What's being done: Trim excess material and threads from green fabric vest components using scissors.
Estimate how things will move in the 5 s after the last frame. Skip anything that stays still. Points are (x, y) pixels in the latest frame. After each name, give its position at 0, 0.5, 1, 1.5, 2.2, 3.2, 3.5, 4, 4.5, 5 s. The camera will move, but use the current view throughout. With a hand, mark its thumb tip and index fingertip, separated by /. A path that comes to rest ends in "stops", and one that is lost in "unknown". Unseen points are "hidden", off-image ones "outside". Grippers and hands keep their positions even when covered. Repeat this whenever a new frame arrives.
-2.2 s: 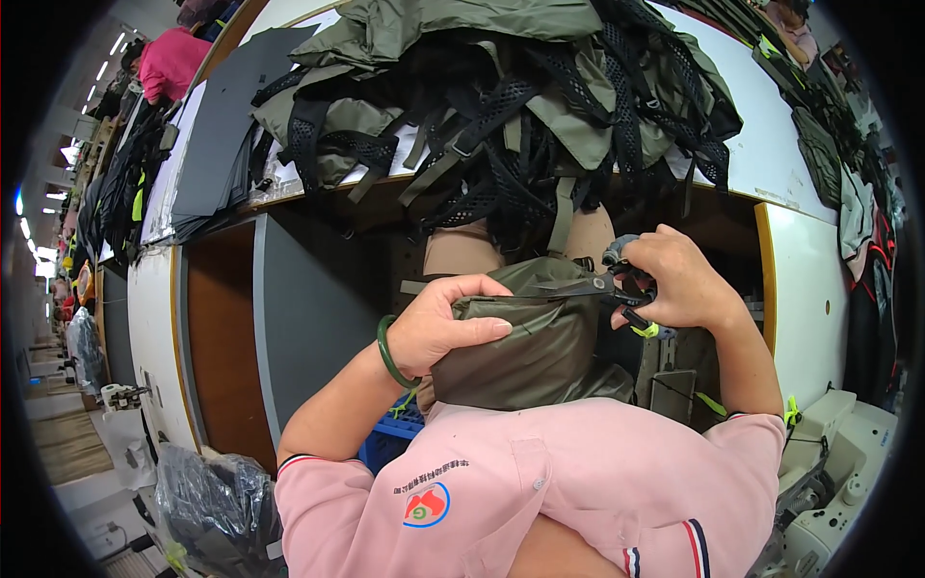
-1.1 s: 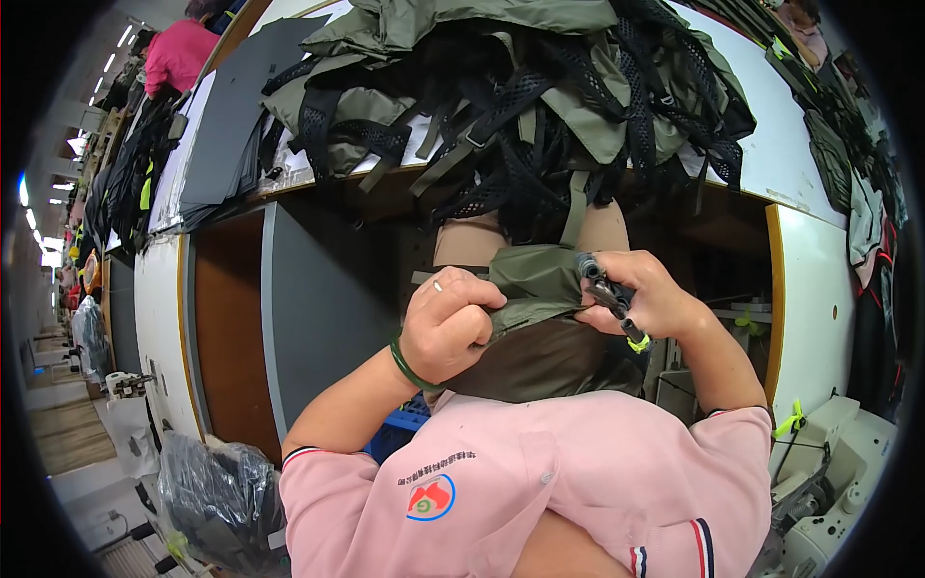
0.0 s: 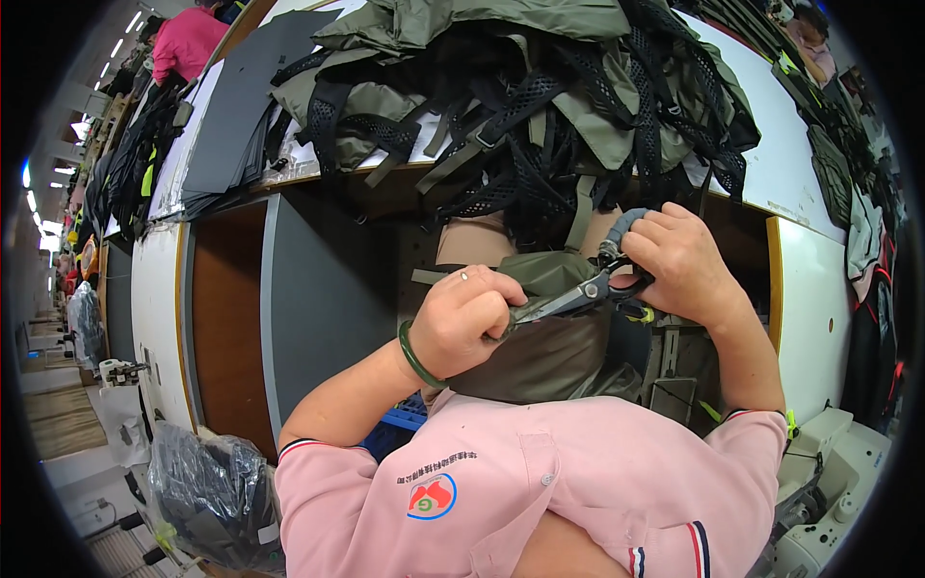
black scissors with wrapped handles: (596, 288) (602, 264) (609, 246) (536, 233) (693, 224) (700, 214) (623, 225) (647, 30) (667, 86) (637, 319)
olive green fabric vest piece: (538, 332) (529, 341) (543, 327) (541, 331) (543, 304) (534, 312) (523, 350) hidden hidden hidden
olive green fabric vest piece: (491, 20) (491, 20) (491, 20) (491, 20) (491, 20) (491, 20) (491, 20) outside outside (512, 135)
left hand: (516, 317)/(483, 330) (521, 314)/(519, 289) (483, 307)/(486, 285) (436, 330)/(431, 306) (395, 235)/(393, 230) (446, 243)/(444, 227) (489, 353)/(504, 314) (373, 453)/(382, 449) (401, 324)/(415, 317) (390, 101)/(407, 82)
right hand: (623, 281)/(642, 259) (613, 280)/(642, 247) (599, 276)/(599, 250) (537, 258)/(541, 238) (657, 255)/(657, 237) (647, 255)/(657, 237) (583, 271)/(595, 256) (611, 23)/(624, 43) (612, 88)/(631, 97) (608, 326)/(621, 323)

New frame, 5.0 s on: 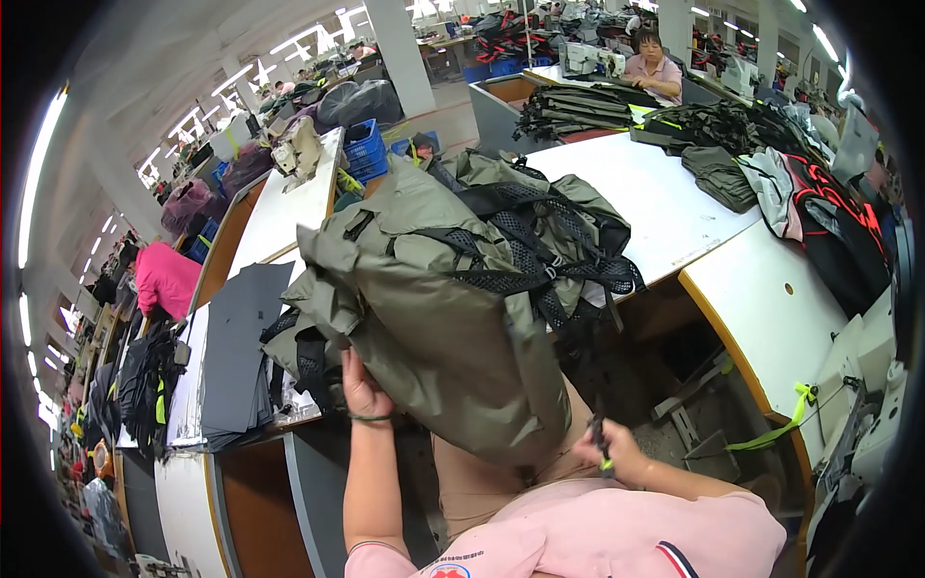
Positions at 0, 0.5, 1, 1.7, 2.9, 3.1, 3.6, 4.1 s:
black scissors with wrapped handles: (598, 431) (643, 339) (550, 380) (567, 344) (539, 394) (539, 399) (540, 407) (551, 392)
olive green fabric vest piece: (448, 347) (436, 383) (456, 434) (474, 431) stops
left hand: (353, 353)/(360, 334) (362, 460)/(336, 465) (389, 475)/(375, 480) (464, 438)/(461, 432) (487, 450)/(475, 446) (490, 448)/(477, 443) (490, 447)/(478, 445) (482, 449)/(469, 451)
right hand: (577, 449)/(588, 440) (580, 392)/(587, 356) (530, 417)/(542, 404) (537, 385)/(547, 375) (562, 421)/(563, 369) (566, 418)/(563, 368) (568, 424)/(572, 378) (555, 428)/(565, 390)

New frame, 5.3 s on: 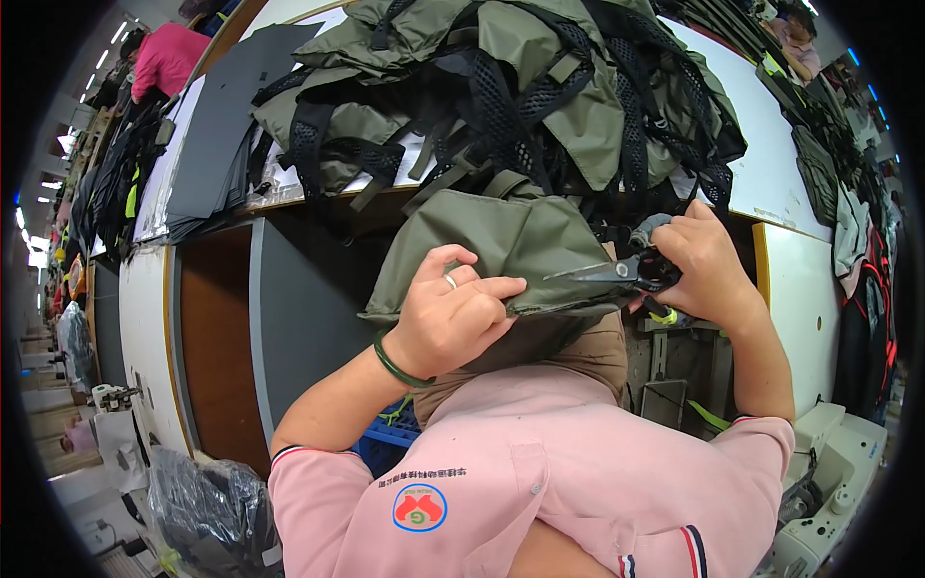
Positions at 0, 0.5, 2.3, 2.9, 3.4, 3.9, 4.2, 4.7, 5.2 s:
black scissors with wrapped handles: (624, 270) (655, 294) (631, 287) (589, 300) (577, 310) (568, 237) (573, 234) (608, 264) (606, 267)
olive green fabric vest piece: (506, 267) (515, 271) (515, 271) (511, 270) (514, 271) (517, 312) (524, 310) (544, 300) (546, 302)
left hand: (504, 313)/(489, 320) (499, 323)/(484, 330) (469, 333)/(461, 338) (483, 338)/(474, 341) (500, 331)/(493, 328) (493, 339)/(508, 311) (496, 337)/(515, 303) (499, 337)/(525, 303) (504, 343)/(532, 311)
right hand: (643, 293)/(667, 258) (671, 325)/(697, 284) (628, 301)/(644, 286) (624, 294)/(642, 271) (566, 335)/(599, 289) (565, 313)/(561, 300) (562, 302)/(559, 291) (639, 253)/(649, 227) (644, 235)/(656, 222)

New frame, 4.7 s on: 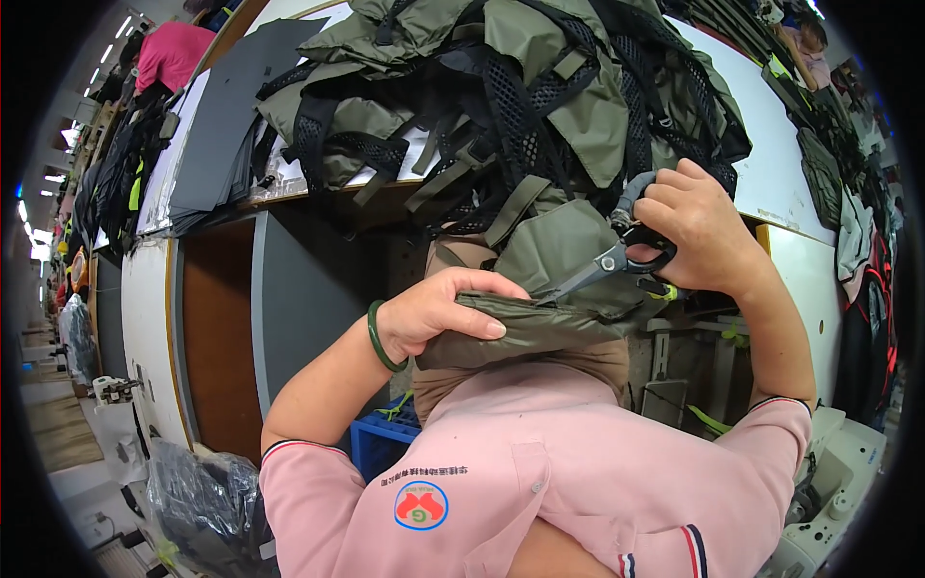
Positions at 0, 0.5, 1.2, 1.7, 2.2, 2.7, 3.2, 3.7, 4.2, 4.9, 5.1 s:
black scissors with wrapped handles: (611, 262) (609, 264) (609, 258) (588, 257) (609, 265) (608, 266) (618, 241) (605, 307) (596, 295) (585, 300) (598, 281)
olive green fabric vest piece: (546, 296) (549, 298) (548, 294) (531, 299) (551, 287) (551, 288) (558, 285) (540, 281) stops
left hand: (500, 332)/(527, 298) (505, 339)/(534, 307) (510, 337)/(537, 301) (534, 328)/(526, 295) (530, 313)/(514, 287) (536, 313)/(517, 285) (538, 318)/(519, 287) (495, 312)/(475, 321) (492, 314)/(473, 326) stops
right hand: (643, 251)/(653, 225) (649, 233)/(661, 220) (647, 241)/(661, 226) (575, 300)/(587, 275) (660, 245)/(671, 241) (660, 250)/(667, 244) (668, 236)/(675, 235) (586, 337)/(607, 307) (632, 281)/(648, 262) (622, 271)/(643, 261) (629, 262)/(655, 252)

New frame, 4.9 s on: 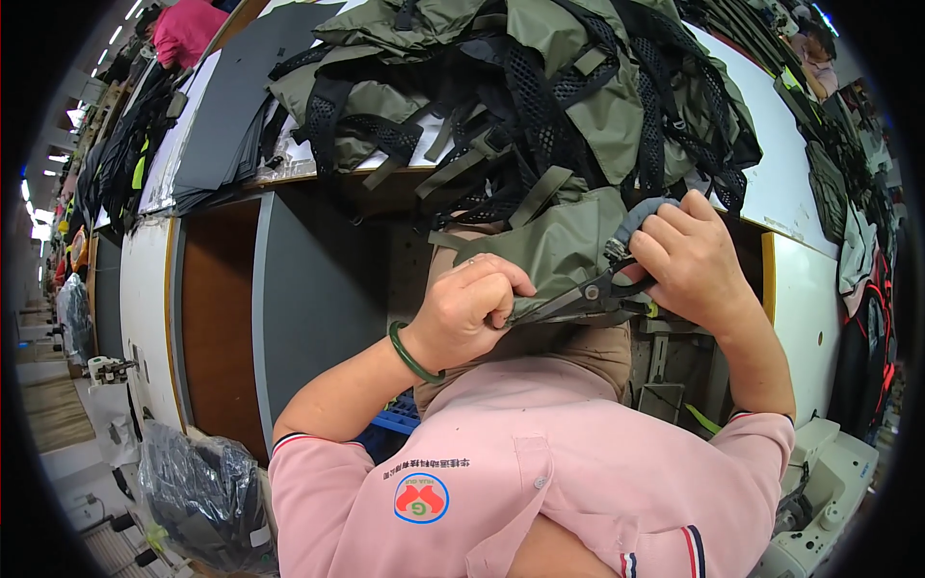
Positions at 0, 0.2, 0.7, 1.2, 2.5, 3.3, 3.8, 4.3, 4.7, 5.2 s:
black scissors with wrapped handles: (597, 292) (610, 274) (637, 296) (648, 253) (676, 143) (568, 304) (707, 217) (692, 264) (659, 279) (658, 282)
olive green fabric vest piece: (555, 61) (555, 61) (555, 61) (555, 61) (581, 50) (509, 188) (514, 218) (527, 275) (542, 322) (544, 316)
left hand: (502, 309)/(485, 314) (501, 308)/(483, 315) (494, 312)/(472, 317) (475, 312)/(464, 292) (483, 208)/(471, 155) (352, 167)/(419, 141) (288, 186)/(289, 169) (546, 277)/(542, 267) (567, 297)/(561, 286) (535, 321)/(528, 298)
right hand: (634, 265)/(656, 256) (642, 257)/(668, 247) (661, 290)/(682, 271) (628, 274)/(662, 250) (648, 142)/(665, 130) (562, 317)/(569, 289) (636, 238)/(655, 224) (621, 294)/(644, 280) (622, 314)/(640, 276) (665, 318)/(700, 278)

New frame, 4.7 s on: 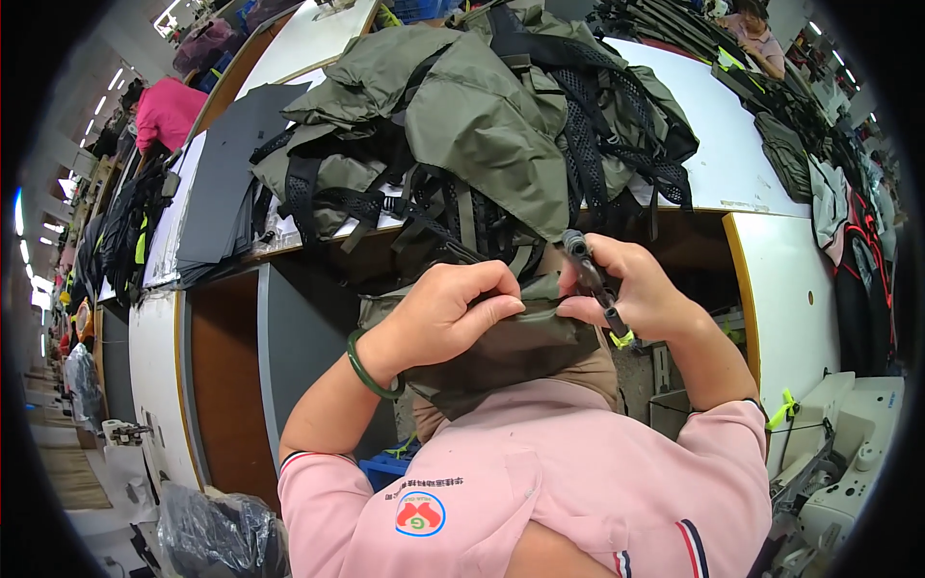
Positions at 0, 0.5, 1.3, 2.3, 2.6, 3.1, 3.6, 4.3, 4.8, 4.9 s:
black scissors with wrapped handles: (593, 279) (604, 285) (605, 296) (597, 298) (601, 290) (576, 296) (572, 301) (620, 311) (619, 325) (620, 322)
olive green fabric vest piece: (491, 335) (495, 331) (494, 327) (492, 328) (490, 329) (491, 328) (489, 328) (492, 309) stops
left hand: (512, 311)/(505, 304) (492, 339)/(485, 321) (498, 346)/(491, 329) (509, 346)/(501, 331) (512, 345)/(507, 327) (525, 342)/(528, 286) (527, 345)/(532, 286) (485, 354)/(487, 350) (492, 351)/(490, 352) (493, 352)/(489, 350)
right hand: (565, 317)/(575, 280) (618, 315)/(642, 271) (626, 319)/(651, 286) (623, 326)/(641, 286) (621, 321)/(641, 279) (604, 318)/(621, 276) (600, 327)/(622, 286) (634, 330)/(652, 294) (650, 322)/(661, 300) (649, 323)/(662, 299)

